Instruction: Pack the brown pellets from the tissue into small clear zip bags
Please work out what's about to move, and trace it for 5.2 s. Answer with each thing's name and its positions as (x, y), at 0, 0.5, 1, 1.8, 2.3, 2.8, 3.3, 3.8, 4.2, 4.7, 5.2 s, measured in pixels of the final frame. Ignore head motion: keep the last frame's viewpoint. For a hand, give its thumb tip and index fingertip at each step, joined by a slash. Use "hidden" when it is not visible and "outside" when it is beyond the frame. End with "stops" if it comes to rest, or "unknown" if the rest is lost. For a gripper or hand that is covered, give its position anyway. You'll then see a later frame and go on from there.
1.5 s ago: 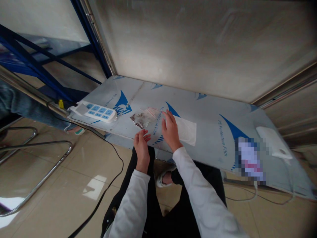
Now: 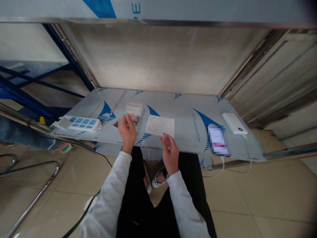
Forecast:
small clear zip bag: (133, 114) (163, 133) (167, 136) (158, 139) (158, 142) (154, 139) (157, 143) (158, 142) (155, 139) (152, 132) (156, 122)
left hand: (129, 116)/(133, 119) (160, 135)/(159, 135) (125, 120)/(122, 120) (162, 136)/(162, 136) (160, 137)/(159, 140) (156, 134)/(156, 137) (158, 138)/(157, 141) (157, 137)/(156, 137) (153, 136)/(156, 136) (143, 129)/(143, 127) (140, 131)/(141, 130)
right hand: (163, 139)/(163, 134) (164, 135)/(163, 135) (166, 134)/(166, 137) (160, 139)/(158, 138) (159, 139)/(158, 142) (158, 135)/(155, 136) (160, 139)/(158, 143) (156, 152)/(160, 129) (157, 146)/(157, 134) (154, 136)/(154, 128) (165, 125)/(162, 119)

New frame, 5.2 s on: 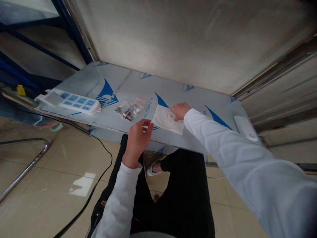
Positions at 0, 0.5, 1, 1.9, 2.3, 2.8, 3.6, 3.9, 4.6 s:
small clear zip bag: (171, 116) (173, 110) (184, 112) (214, 126) stops
small clear zip bag: hidden hidden hidden (125, 109) (126, 108) (130, 105) (166, 133) (171, 135) (174, 140)
left hand: (153, 124)/(152, 123) (150, 126)/(149, 125) (146, 125)/(145, 125) (136, 113)/(134, 110) (135, 113)/(134, 111) (131, 106)/(129, 102) (165, 125)/(166, 124) (171, 128)/(171, 128) (170, 137)/(169, 137)
right hand: (176, 119)/(173, 112) (178, 114)/(173, 110) (184, 116)/(186, 110) (194, 139)/(197, 130) (185, 121)/(190, 115) (192, 116)/(196, 109) (167, 127)/(162, 117) (170, 136)/(170, 120) (181, 138)/(179, 140)

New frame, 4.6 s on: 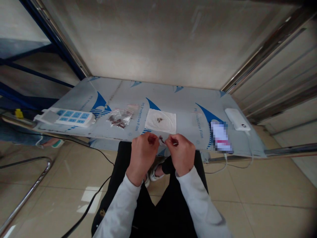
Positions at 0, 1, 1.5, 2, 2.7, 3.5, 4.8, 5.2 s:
small clear zip bag: (161, 140) (155, 136) (164, 119) (159, 114) (194, 116) hidden (191, 118) (191, 118)
small clear zip bag: hidden hidden hidden (111, 118) (111, 118) (115, 116) (122, 117) (153, 129)
left hand: (157, 138)/(158, 138) (150, 132)/(153, 130) (141, 128)/(142, 128) (139, 130)/(140, 131) (137, 131)/(138, 133) (123, 117)/(123, 113) (121, 112)/(121, 114) (149, 129)/(153, 128)
right hand: (169, 138)/(168, 140) (151, 144)/(151, 125) (167, 124)/(166, 117) (164, 117)/(162, 116) (189, 111)/(201, 105) (184, 117)/(187, 111) (164, 138)/(162, 134) (156, 124)/(155, 122)

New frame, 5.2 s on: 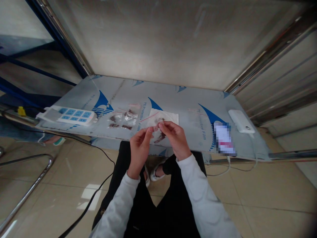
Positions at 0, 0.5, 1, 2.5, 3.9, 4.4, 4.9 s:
small clear zip bag: (157, 130) (159, 136) (164, 139) (163, 144) (166, 115) (167, 114) (194, 115)
left hand: (153, 129)/(157, 129) (159, 129)/(159, 131) (164, 132)/(164, 135) (162, 139)/(161, 138) (138, 132)/(139, 135) (142, 136)/(142, 138) (137, 122)/(132, 119)
right hand: (161, 125)/(158, 123) (164, 140)/(162, 135) (165, 136)/(161, 137) (160, 153)/(165, 124) (171, 119)/(166, 116) (170, 117)/(166, 115) (193, 117)/(202, 112)

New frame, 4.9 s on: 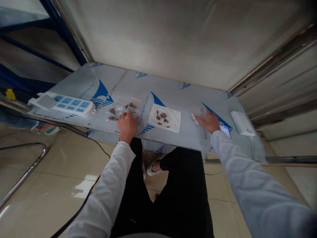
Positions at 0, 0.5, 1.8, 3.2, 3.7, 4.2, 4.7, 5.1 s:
small clear zip bag: (131, 117) (134, 122) (164, 149) (170, 120) (169, 113) (195, 113) (198, 116) (198, 116)
small clear zip bag: (113, 118) (113, 118) (113, 118) (113, 118) (113, 118) (114, 115) (146, 135) (169, 146)
left hand: (137, 116)/(133, 113) (139, 117)/(139, 114) (168, 144)/(167, 147) (146, 133)/(145, 133) (140, 136)/(140, 138) (121, 119)/(116, 116) (147, 135)/(149, 128) (164, 145)/(167, 144)
right hand: (195, 116)/(205, 111) (191, 122)/(185, 121) (168, 147)/(163, 156) (167, 126)/(167, 119) (172, 117)/(167, 111) (190, 115)/(202, 105) (158, 128)/(157, 123) (175, 148)/(168, 135)

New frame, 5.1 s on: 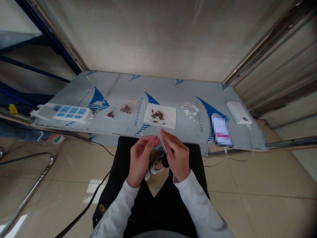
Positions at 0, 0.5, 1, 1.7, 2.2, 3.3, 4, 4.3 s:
small clear zip bag: (160, 141) (159, 150) (158, 155) (159, 154) (153, 149) (164, 109) (190, 108) (190, 109)
left hand: (155, 140)/(159, 139) (162, 148)/(161, 150) (160, 150)/(159, 153) (158, 155)/(157, 155) (147, 148)/(149, 149) (142, 141)/(143, 152) (137, 139)/(140, 147) (118, 119)/(114, 116)
right hand: (167, 143)/(159, 131) (162, 155)/(163, 151) (162, 153)/(161, 159) (156, 171)/(153, 139) (154, 157)/(150, 144) (168, 113)/(164, 109) (187, 108)/(194, 101) (187, 109)/(198, 101)

